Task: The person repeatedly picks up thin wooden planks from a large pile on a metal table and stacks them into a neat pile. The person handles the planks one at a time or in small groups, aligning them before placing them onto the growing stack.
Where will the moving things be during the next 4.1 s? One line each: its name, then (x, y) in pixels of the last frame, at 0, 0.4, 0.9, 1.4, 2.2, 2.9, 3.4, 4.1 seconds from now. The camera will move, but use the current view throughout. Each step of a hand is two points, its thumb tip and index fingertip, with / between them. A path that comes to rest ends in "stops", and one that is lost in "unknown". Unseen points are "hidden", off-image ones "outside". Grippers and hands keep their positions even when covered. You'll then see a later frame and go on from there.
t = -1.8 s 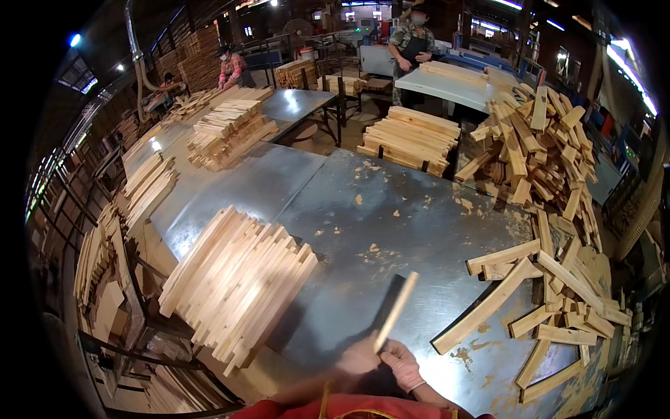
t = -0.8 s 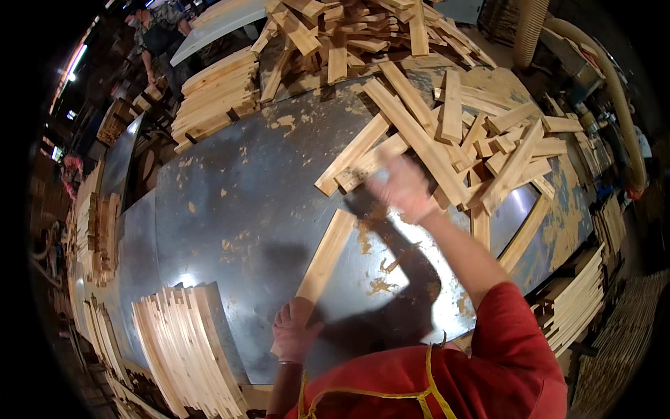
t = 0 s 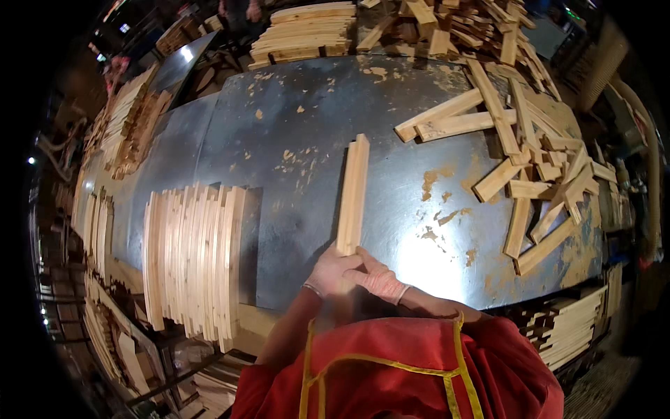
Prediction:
curved wooden plank: (348, 201) (250, 244) (257, 248) hidden hidden hidden hidden hidden
curved wooden plank: (359, 195) (273, 250) (337, 241) (337, 241) hidden hidden hidden hidden
curved wooden plank: hidden (566, 196) (550, 166) (459, 181) (245, 229) (234, 271) hidden hidden
curved wooden plank: hidden (569, 217) (569, 217) (562, 204) (318, 251) (311, 139) (246, 262) hidden
curved wooden plank: (544, 191) (544, 191) (544, 191) (544, 191) (544, 191) (544, 191) (454, 219) (303, 233)
left hand: (354, 257)/(357, 253) (251, 299)/(239, 287) (350, 266)/(341, 236) (444, 255)/(438, 218) (273, 291)/(251, 277) (314, 274)/(313, 244) (379, 284)/(373, 269) (298, 280)/(299, 273)
right hand: (344, 275)/(355, 249) (407, 251)/(415, 232) (523, 215)/(543, 206) (555, 219)/(566, 214) (318, 273)/(326, 262) (330, 242)/(320, 221) (460, 232)/(454, 196) (353, 245)/(359, 227)

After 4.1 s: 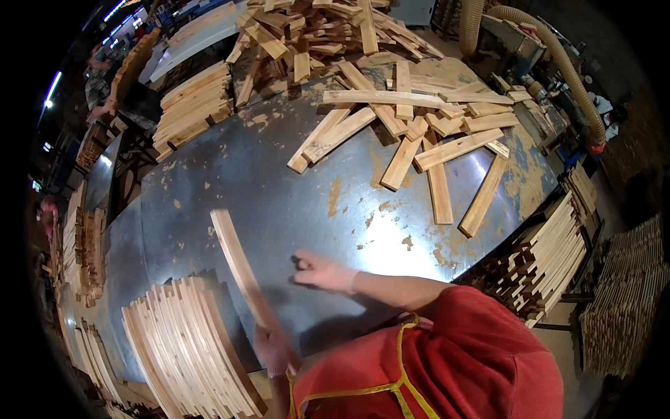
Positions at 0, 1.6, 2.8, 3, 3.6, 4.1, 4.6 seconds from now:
curved wooden plank: (251, 288) (222, 332) hidden hidden hidden hidden hidden
curved wooden plank: (317, 138) (317, 138) (317, 138) (317, 138) (321, 218) (257, 314) (233, 335)
curved wooden plank: (372, 100) (372, 100) (333, 218) (289, 196) (233, 331) (233, 331) hidden
curved wooden plank: hidden (327, 253) (226, 326) (228, 335) (228, 335) hidden hidden
curved wooden plank: (340, 134) (340, 134) (340, 134) (340, 134) (390, 179) (261, 294) (240, 323)
curved wooden plank: hidden hidden (300, 281) (300, 281) (300, 281) (300, 281) (307, 296)
left hand: (273, 330)/(271, 324) (322, 292)/(296, 281) (243, 359)/(225, 351) (285, 309)/(255, 298) (317, 254)/(305, 227) (285, 353)/(266, 338) (272, 359)/(250, 350)
right hand: (297, 279)/(298, 261) (347, 248)/(344, 237) (362, 200)/(344, 182) (351, 188)/(335, 158) (381, 185)/(377, 189) (272, 328)/(277, 331) (303, 256)/(300, 248)

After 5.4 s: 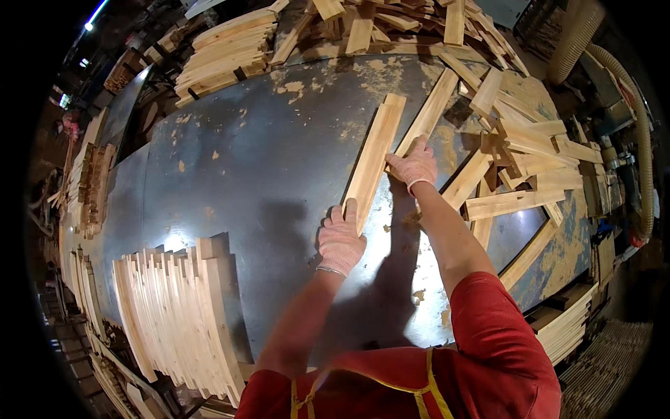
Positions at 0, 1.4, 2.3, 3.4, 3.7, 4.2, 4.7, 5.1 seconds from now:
curved wooden plank: (374, 162) (223, 324) hidden hidden hidden hidden hidden hidden
curved wooden plank: (425, 120) (234, 324) hidden hidden hidden hidden hidden hidden
curved wooden plank: (463, 183) (462, 189) (372, 297) (235, 334) hidden hidden hidden hidden
curved wooden plank: (482, 220) (482, 220) (441, 250) (247, 335) hidden hidden hidden hidden
curved wooden plank: hidden hidden hidden (402, 200) (370, 273) (318, 288) (255, 306) (252, 332)
curved wooden plank: hidden hidden hidden hidden hidden (349, 161) (264, 294) (261, 327)
left hand: (361, 240)/(346, 200) (300, 361)/(283, 339) (365, 327)/(368, 305) (296, 342)/(272, 321) (345, 317)/(329, 287) (317, 344)/(311, 335) (270, 354)/(260, 344) (319, 340)/(297, 323)
right hand: (398, 157)/(428, 140) (412, 219)/(409, 197) (427, 280)/(446, 254) (384, 211)/(374, 189) (411, 185)/(400, 164) (404, 185)/(405, 173) (274, 356)/(282, 332) (362, 226)/(363, 189)

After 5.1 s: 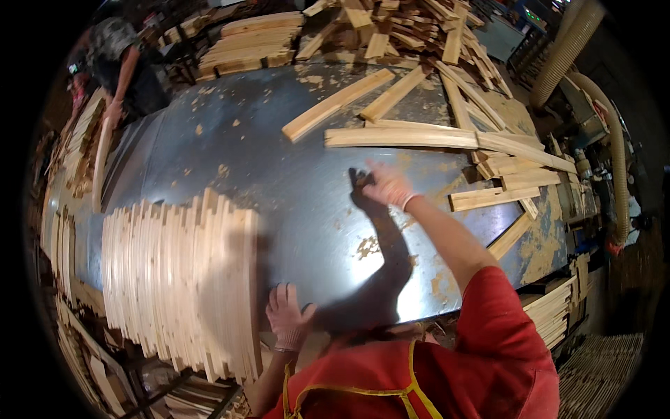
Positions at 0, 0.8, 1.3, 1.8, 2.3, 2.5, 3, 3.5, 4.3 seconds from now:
curved wooden plank: (511, 236) (511, 236) (511, 236) (511, 236) (511, 236) (511, 236) (491, 242) (422, 231) (292, 277)
long curved wooden plank: (408, 137) (335, 208) (323, 169) (517, 228) (549, 309) (542, 297) hidden hidden hidden
curved wooden plank: hidden (415, 200) (356, 264) (256, 283) (262, 281) (262, 281) hidden hidden hidden
bundle of wooden planks: hidden hidden hidden hidden hidden hidden (228, 300) (228, 300) (263, 287)
left hand: (310, 307)/(290, 287) (310, 306)/(290, 285) (352, 322)/(332, 288) (250, 300)/(239, 278) (313, 283)/(303, 259) (314, 286)/(307, 265) (329, 292)/(317, 273) (294, 334)/(273, 319) (238, 326)/(230, 319)
right hand: (365, 192)/(368, 164) (410, 217)/(394, 189) (339, 259)/(359, 218) (464, 281)/(477, 266) (534, 318)/(529, 319) (531, 301)/(522, 309) (488, 245)/(481, 235) (430, 230)/(423, 201) (284, 261)/(299, 246)

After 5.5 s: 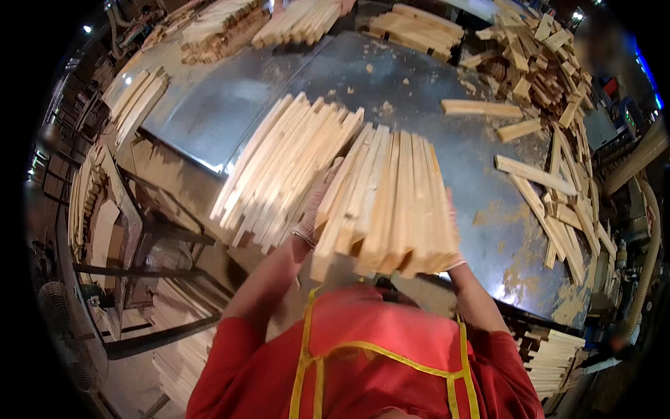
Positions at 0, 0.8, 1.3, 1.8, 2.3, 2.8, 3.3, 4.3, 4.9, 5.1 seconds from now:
curved wooden plank: (443, 204) (389, 194) (392, 143) (334, 118) (278, 116) hidden hidden hidden hidden hidden
bundle of wooden planks: (385, 204) (353, 203) (341, 204) (368, 163) (296, 137) (273, 155) stops
curved wooden plank: hidden hidden hidden hidden (537, 182) (537, 182) (548, 186) (400, 158) (387, 149) (370, 169)
pair of wooden planks: hidden hidden hidden hidden hidden hidden hidden (483, 171) (396, 151) (376, 173)
left hand: (350, 193)/(346, 161) (358, 269)/(354, 243) (392, 224)/(378, 199) (365, 218)/(365, 197) (269, 193)/(266, 174) (406, 190)/(419, 161) (512, 186)/(519, 165) (373, 217)/(375, 206) (386, 202)/(385, 187) (358, 230)/(343, 202)
right hand: (425, 205)/(440, 178) (366, 225)/(379, 218) (399, 205)/(394, 186) (368, 202)/(367, 212) (294, 159)/(300, 146) (568, 215)/(562, 215) (587, 239)/(577, 242) (471, 180)/(483, 180) (396, 198)/(407, 193) (385, 199)/(395, 186)

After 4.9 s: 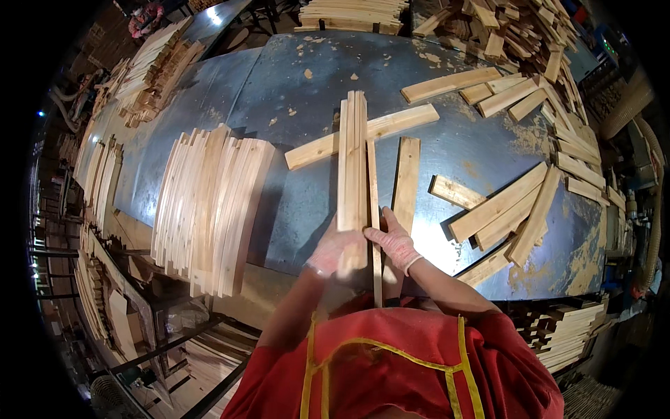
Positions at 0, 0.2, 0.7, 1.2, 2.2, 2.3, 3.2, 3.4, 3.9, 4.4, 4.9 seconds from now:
curved wooden plank: (344, 178) (332, 205) (308, 190) (240, 215) hidden hidden hidden hidden hidden hidden hidden
pair of wooden planks: (357, 173) (343, 201) (318, 189) (255, 216) hidden hidden hidden hidden hidden hidden hidden
curved wooden plank: (374, 215) (368, 216) (330, 191) (267, 216) hidden hidden hidden hidden hidden hidden hidden
curved wooden plank: (372, 130) (372, 130) (372, 130) (335, 114) (275, 210) (275, 210) hidden hidden hidden hidden hidden
curved wooden plank: (404, 204) (404, 204) (404, 204) (404, 204) (358, 205) (356, 203) (260, 196) (315, 204) (501, 245) (561, 349) hidden
curved wooden plank: (535, 215) (535, 215) (535, 215) (535, 215) (535, 215) (535, 215) (368, 207) (345, 209) (517, 258) (567, 358) hidden
curved wooden plank: (507, 218) (507, 218) (507, 218) (507, 218) (507, 218) (507, 218) (507, 218) (507, 218) (507, 218) (508, 221) (522, 224)
left hand: (359, 238)/(357, 214) (339, 273)/(317, 243) (340, 243)/(305, 215) (272, 250)/(247, 224) (359, 259)/(347, 224) (361, 259)/(348, 223) (281, 248)/(271, 209) (322, 259)/(319, 224) (372, 249)/(371, 221) (452, 179)/(449, 182) (454, 200)/(447, 187)
right hand: (369, 230)/(383, 213) (359, 231)/(368, 207) (336, 209)/(332, 200) (373, 139)/(383, 130) (429, 216)/(439, 208) (458, 211)/(468, 205) (373, 241)/(372, 223) (345, 240)/(350, 221) (476, 274)/(495, 253) (566, 345)/(563, 347) (572, 315)/(579, 317)

